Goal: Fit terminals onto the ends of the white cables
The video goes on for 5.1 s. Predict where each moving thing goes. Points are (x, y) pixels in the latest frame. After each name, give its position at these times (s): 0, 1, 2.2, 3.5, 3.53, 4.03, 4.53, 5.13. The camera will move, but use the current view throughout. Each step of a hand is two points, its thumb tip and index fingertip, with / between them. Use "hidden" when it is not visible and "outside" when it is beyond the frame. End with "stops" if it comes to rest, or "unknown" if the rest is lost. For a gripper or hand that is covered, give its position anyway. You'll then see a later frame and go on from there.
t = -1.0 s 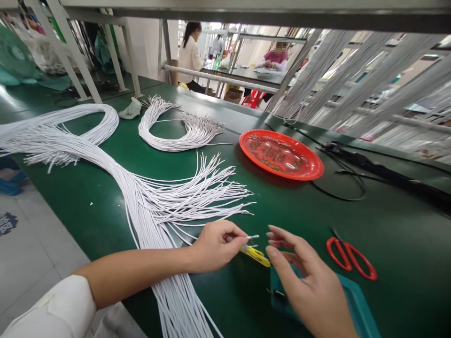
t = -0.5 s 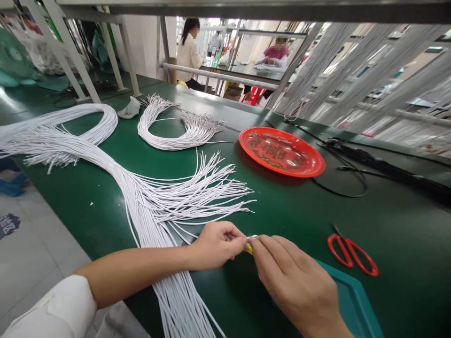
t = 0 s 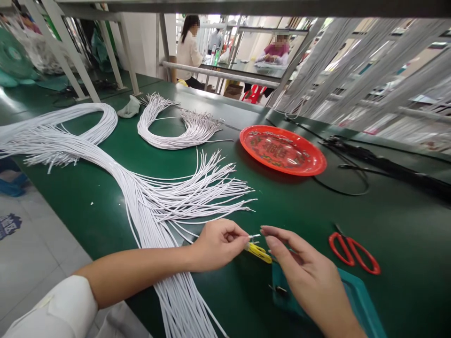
white cable: (251, 237) (248, 238) (249, 246) (240, 242) (240, 243) (239, 236) (249, 240) (239, 220)
left hand: (248, 239)/(248, 242) (252, 241)/(251, 243) (247, 249)/(247, 249) (243, 252)/(247, 237) (242, 252)/(247, 237) (240, 244)/(244, 228) (247, 244)/(248, 244) (240, 227)/(241, 225)
right hand: (267, 238)/(261, 233) (254, 238)/(249, 240) (269, 252)/(266, 251) (265, 259)/(265, 242) (265, 259)/(264, 241) (258, 256)/(263, 238) (267, 241)/(258, 234) (275, 240)/(272, 239)

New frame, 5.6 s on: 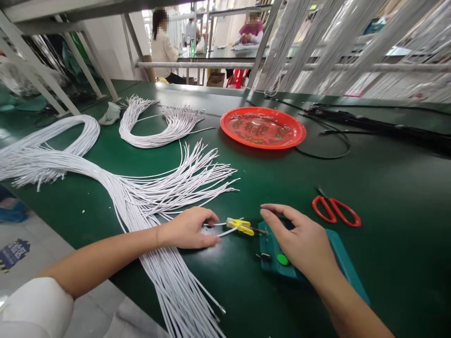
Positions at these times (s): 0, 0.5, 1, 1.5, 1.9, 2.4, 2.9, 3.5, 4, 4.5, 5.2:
white cable: (224, 233) (225, 215) (218, 214) (222, 209) (199, 160) hidden hidden hidden hidden hidden hidden
white cable: hidden hidden hidden hidden hidden hidden hidden (230, 240) (228, 222) (219, 211) (222, 214)
left hand: (218, 240)/(220, 223) (218, 222)/(219, 224) (223, 220)/(227, 216) (229, 215)/(229, 216) (210, 163)/(207, 167) (217, 218)/(223, 206) (203, 214)/(205, 214) (226, 238)/(227, 241) (225, 223)/(229, 225) (219, 210)/(221, 215) (222, 216)/(221, 221)
right hand: (265, 210)/(262, 210) (243, 218)/(241, 210) (221, 218)/(217, 212) (226, 219)/(223, 204) (272, 199)/(271, 197) (276, 201)/(273, 195) (273, 203)/(270, 197) (270, 205)/(266, 199) (244, 220)/(236, 216) (223, 211)/(223, 214) (225, 213)/(224, 215)

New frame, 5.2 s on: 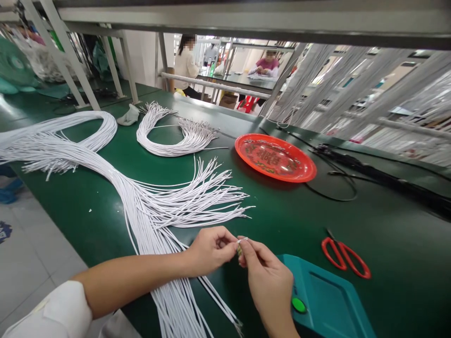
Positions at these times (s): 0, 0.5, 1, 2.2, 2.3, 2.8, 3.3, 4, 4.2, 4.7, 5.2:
yellow clip: (240, 252) (240, 252) (240, 252) (240, 252) (240, 252) (240, 252) (240, 252) (245, 252) (246, 252) stops
white cable: (238, 241) (237, 242) (238, 238) (239, 239) (241, 242) (239, 244) (238, 238) (237, 248) (240, 244) (241, 243) (239, 253)
left hand: (240, 244)/(236, 248) (234, 247)/(233, 251) (235, 241)/(235, 245) (238, 241)/(236, 245) (238, 243)/(237, 246) (238, 244)/(236, 248) (240, 240)/(235, 242) (236, 249)/(237, 244) (242, 245)/(237, 239) (246, 245)/(239, 237) (235, 257)/(247, 247)
right hand: (242, 241)/(238, 242) (242, 248)/(239, 245) (261, 251)/(256, 242) (261, 249)/(257, 245) (254, 244)/(252, 237) (247, 248)/(243, 243) (257, 240)/(253, 237) (241, 245)/(240, 253) (242, 244)/(238, 251) (247, 252)/(241, 244) (256, 253)/(254, 268)

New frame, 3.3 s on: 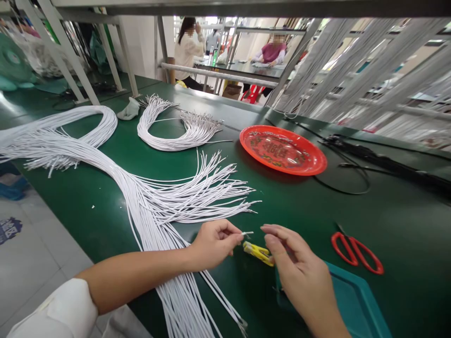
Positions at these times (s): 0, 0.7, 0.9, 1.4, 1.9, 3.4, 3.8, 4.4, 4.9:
white cable: (245, 234) (243, 243) (247, 240) (247, 239) (245, 249) (239, 243) (236, 240) (237, 229) (223, 186)
left hand: (246, 236)/(241, 238) (242, 245)/(243, 239) (249, 241)/(243, 234) (253, 241)/(245, 232) (241, 253)/(253, 243) (241, 253)/(245, 238) (238, 247)/(242, 235) (242, 235)/(238, 222) (231, 195)/(233, 186)
right hand: (265, 236)/(260, 232) (247, 241)/(247, 249) (249, 240)/(244, 247) (253, 248)/(247, 240) (264, 250)/(261, 264) (267, 259)/(263, 251) (254, 257)/(257, 238) (278, 240)/(268, 232) (282, 239)/(270, 231)

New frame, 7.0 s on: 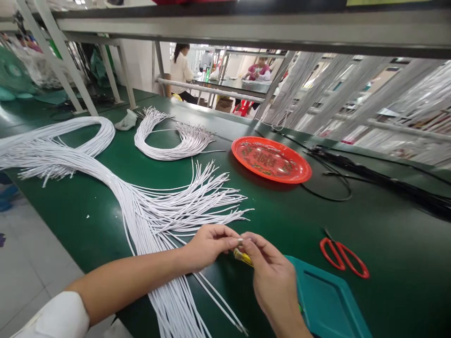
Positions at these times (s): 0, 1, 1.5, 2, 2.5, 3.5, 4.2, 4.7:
white cable: (240, 239) (240, 245) (241, 246) (244, 254) (238, 245) (235, 247) (232, 252) (232, 245)
left hand: (244, 242)/(242, 245) (235, 244)/(235, 248) (240, 247)/(241, 251) (238, 252)/(244, 256) (239, 250)/(242, 235) (240, 252)/(241, 239) (235, 261)/(237, 245) (234, 252)/(235, 238)
right hand: (245, 240)/(241, 239) (239, 257)/(233, 251) (246, 251)/(242, 247) (246, 253)/(247, 265) (258, 264)/(257, 246) (258, 264)/(254, 260) (256, 267)/(254, 253) (249, 263)/(252, 245)

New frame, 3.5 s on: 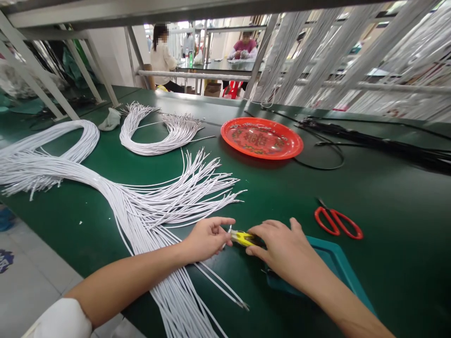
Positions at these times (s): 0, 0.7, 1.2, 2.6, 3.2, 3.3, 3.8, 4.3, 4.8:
white cable: hidden hidden hidden (231, 300) (251, 259) (252, 256) (223, 204) (207, 218) (223, 203)
left hand: (233, 235)/(235, 222) (231, 244)/(233, 229) (229, 236)/(230, 222) (226, 294)/(223, 288) (239, 258)/(245, 258) (241, 255)/(246, 254) (228, 208)/(223, 201) (229, 203)/(229, 201) (225, 206)/(221, 200)
right hand: (253, 243)/(250, 240) (252, 246)/(250, 233) (243, 243)/(246, 226) (262, 227)/(258, 221) stops

